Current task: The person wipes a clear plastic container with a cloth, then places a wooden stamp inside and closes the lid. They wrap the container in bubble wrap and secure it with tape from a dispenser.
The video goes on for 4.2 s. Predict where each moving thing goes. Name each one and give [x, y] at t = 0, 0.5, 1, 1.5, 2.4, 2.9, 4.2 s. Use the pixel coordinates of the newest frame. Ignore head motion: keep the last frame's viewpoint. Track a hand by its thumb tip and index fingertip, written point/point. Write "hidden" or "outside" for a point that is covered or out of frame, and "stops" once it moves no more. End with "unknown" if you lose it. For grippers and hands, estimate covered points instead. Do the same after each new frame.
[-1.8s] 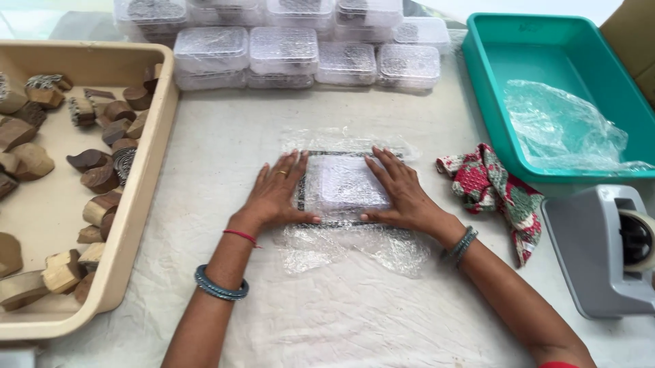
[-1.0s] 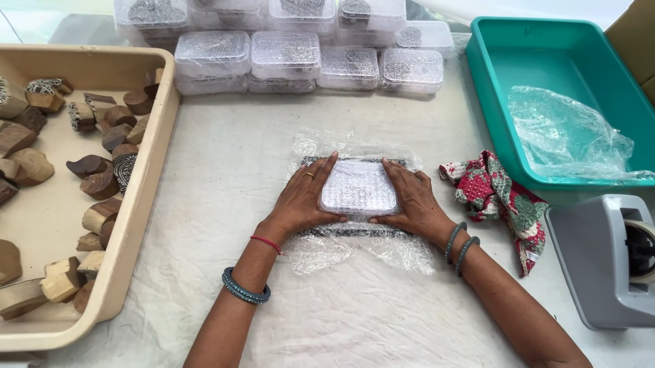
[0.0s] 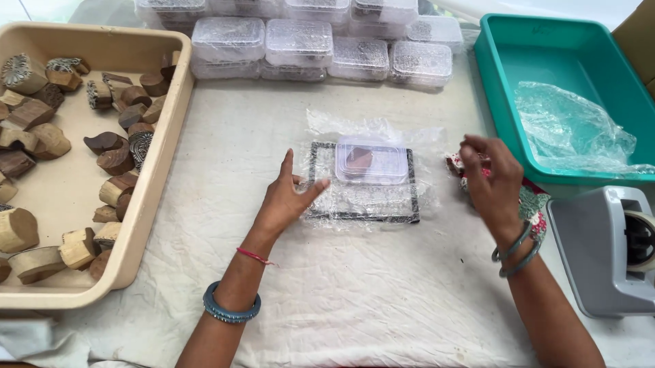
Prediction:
bubble wrap sheet: [370, 176] [373, 174] [367, 175] [360, 185] [363, 190] stops
left hand: [321, 181]/[284, 152] [318, 203]/[292, 169] [338, 233]/[343, 227] [354, 159]/[355, 110] [324, 168]/[333, 160] [364, 197]/[371, 142] [364, 186]/[370, 164]
right hand: [463, 148]/[467, 137] [401, 228]/[391, 197] [411, 193]/[409, 168] [382, 129]/[385, 129] [412, 178]/[397, 166] [415, 184]/[401, 174] [384, 231]/[375, 220]

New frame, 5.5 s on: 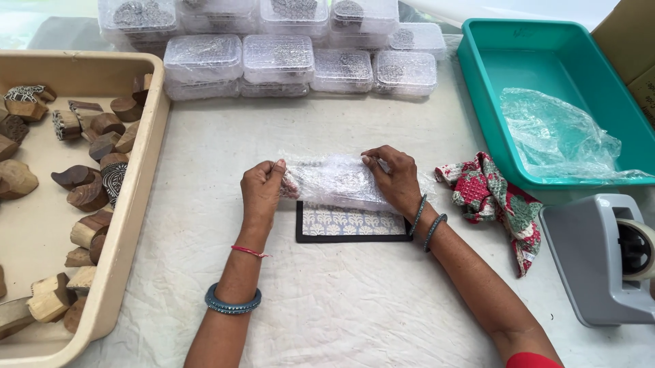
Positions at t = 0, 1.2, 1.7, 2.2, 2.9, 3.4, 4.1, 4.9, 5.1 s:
clear plastic container with wooden stamp: [358, 185] [362, 185] [357, 183] [358, 183] [357, 186] [357, 186] [370, 187] [377, 188] [376, 188]
bubble wrap sheet: [345, 182] [354, 181] [354, 181] [358, 182] [356, 185] [356, 184] [356, 184] [364, 187] [363, 186]
left hand: [286, 159]/[293, 173] [362, 185]/[354, 161] [358, 171]/[351, 156] [356, 162]/[350, 160] [358, 162]/[357, 161] [356, 161]/[356, 162] [381, 199]/[379, 168] [381, 198]/[377, 171] [382, 197]/[376, 173]
right hand: [364, 159]/[364, 157] [365, 161]/[363, 154] [367, 157]/[367, 155] [370, 156]/[372, 147] [379, 153]/[372, 157] [377, 191]/[379, 162] [390, 179]/[387, 156] [429, 177]/[423, 172] [404, 178]/[407, 159]

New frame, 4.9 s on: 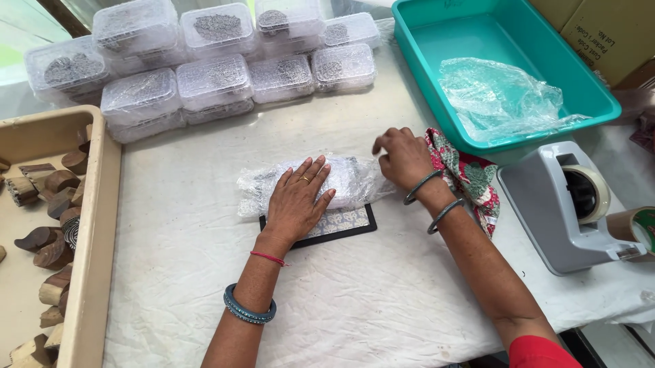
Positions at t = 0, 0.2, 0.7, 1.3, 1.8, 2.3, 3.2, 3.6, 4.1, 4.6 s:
clear plastic container with wooden stamp: [325, 184] [325, 183] [322, 186] [320, 186] [319, 184] [318, 185] [317, 184] [312, 182] [317, 184] [322, 184]
bubble wrap sheet: [318, 185] [317, 184] [312, 187] [309, 187] [309, 185] [309, 187] [305, 185] [299, 185] stops
left hand: [334, 193]/[328, 167] [335, 191]/[327, 169] [351, 193]/[347, 165] [351, 194]/[345, 166] [352, 193]/[347, 164] [352, 195]/[347, 166] [351, 196]/[338, 159] [358, 206]/[319, 150] [331, 171]/[325, 165] [326, 166]/[322, 163]
right hand: [380, 161]/[374, 157] [356, 168]/[357, 148] [357, 175]/[354, 166] [352, 190]/[353, 163] [363, 176]/[362, 164] [355, 175]/[362, 166] [353, 175]/[351, 160] [364, 169]/[355, 160] [350, 223]/[333, 182] [348, 186]/[338, 167]

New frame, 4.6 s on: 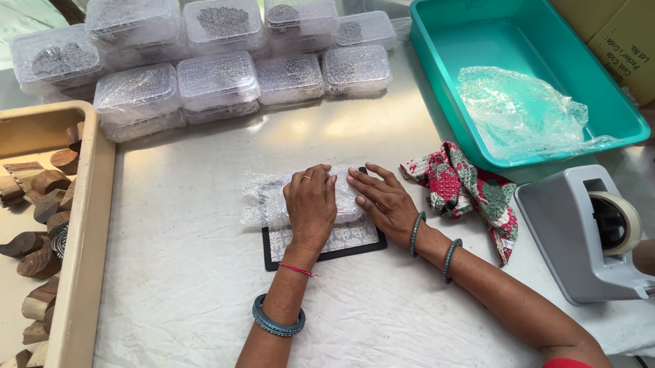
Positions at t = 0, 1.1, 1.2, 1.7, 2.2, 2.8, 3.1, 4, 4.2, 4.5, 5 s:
clear plastic container with wooden stamp: [330, 197] [321, 197] [319, 198] [313, 197] [317, 199] [320, 196] [319, 194] [314, 197] stops
strip of clear tape: hidden hidden hidden hidden hidden hidden [643, 268] outside outside outside [654, 285]
left hand: [334, 178]/[330, 174] [320, 201]/[313, 179] [301, 197]/[294, 174] [330, 215]/[326, 196] [330, 218]/[327, 197] [329, 219]/[329, 199] [328, 217]/[327, 198] [324, 217]/[324, 198] stops
right hand: [358, 200]/[347, 179] [340, 200]/[332, 176] [339, 200]/[331, 176] [340, 201]/[329, 177] [338, 201]/[329, 176] outside outside/[654, 264] outside outside outside outside/[654, 299]

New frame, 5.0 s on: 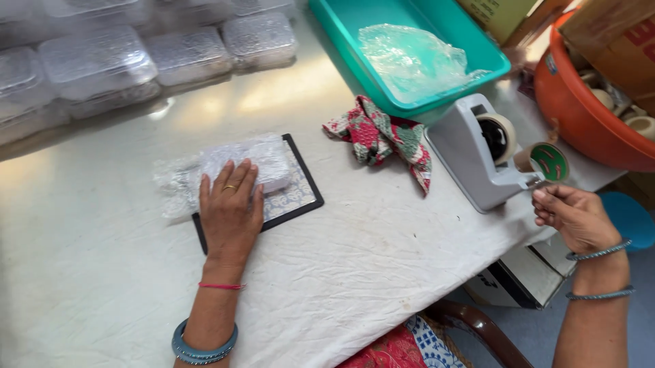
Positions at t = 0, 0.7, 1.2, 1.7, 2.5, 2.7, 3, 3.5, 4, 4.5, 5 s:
clear plastic container with wooden stamp: [246, 168] [250, 174] [247, 172] [245, 171] [246, 172] [246, 171] [248, 172] [255, 168] [252, 175] [242, 178] [237, 180]
strip of clear tape: [534, 184] [546, 191] [267, 157] [255, 155] [273, 157] hidden hidden hidden hidden hidden hidden
left hand: [259, 187]/[253, 167] [266, 190]/[258, 170] [264, 188]/[256, 169] [264, 188]/[255, 169] [263, 187]/[255, 169] [263, 187]/[254, 169] [260, 190]/[249, 171] [167, 210]/[136, 204] [191, 184]/[160, 165] [176, 164]/[176, 168] [182, 181]/[187, 168]
right hand: [539, 193]/[536, 196] [547, 192]/[551, 200] [267, 155]/[276, 159] [252, 152]/[265, 152] [272, 161]/[299, 136] [275, 152]/[283, 135] [270, 167]/[263, 164] [208, 161]/[208, 144] [210, 168]/[206, 164] [211, 193]/[202, 182] [207, 214]/[188, 181]

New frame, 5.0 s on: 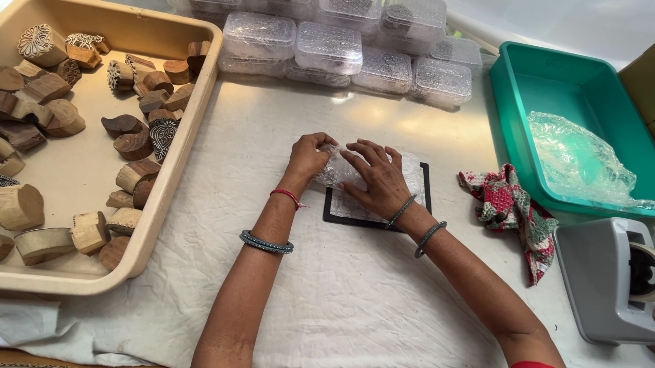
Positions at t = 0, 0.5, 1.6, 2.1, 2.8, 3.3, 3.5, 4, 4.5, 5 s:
bubble wrap sheet: [363, 172] [364, 171] [364, 170] [367, 170] [382, 169] [385, 169] [381, 166] [378, 167] [382, 169] [386, 171]
left hand: [328, 153]/[336, 147] [341, 144]/[325, 145] [341, 149]/[337, 149] [340, 145]/[336, 143] [372, 131]/[354, 157] [393, 142]/[362, 159] [403, 190]/[372, 172] [359, 170]/[361, 163] [365, 167]/[364, 145] [362, 168]/[365, 146]
right hand: [340, 187]/[341, 156] [341, 177]/[344, 167] [346, 165]/[352, 154] [369, 181]/[368, 151] [366, 180]/[372, 147] [366, 179]/[373, 140] [365, 182]/[374, 140] [369, 182]/[366, 153] [384, 171]/[386, 143] [437, 154]/[430, 139]

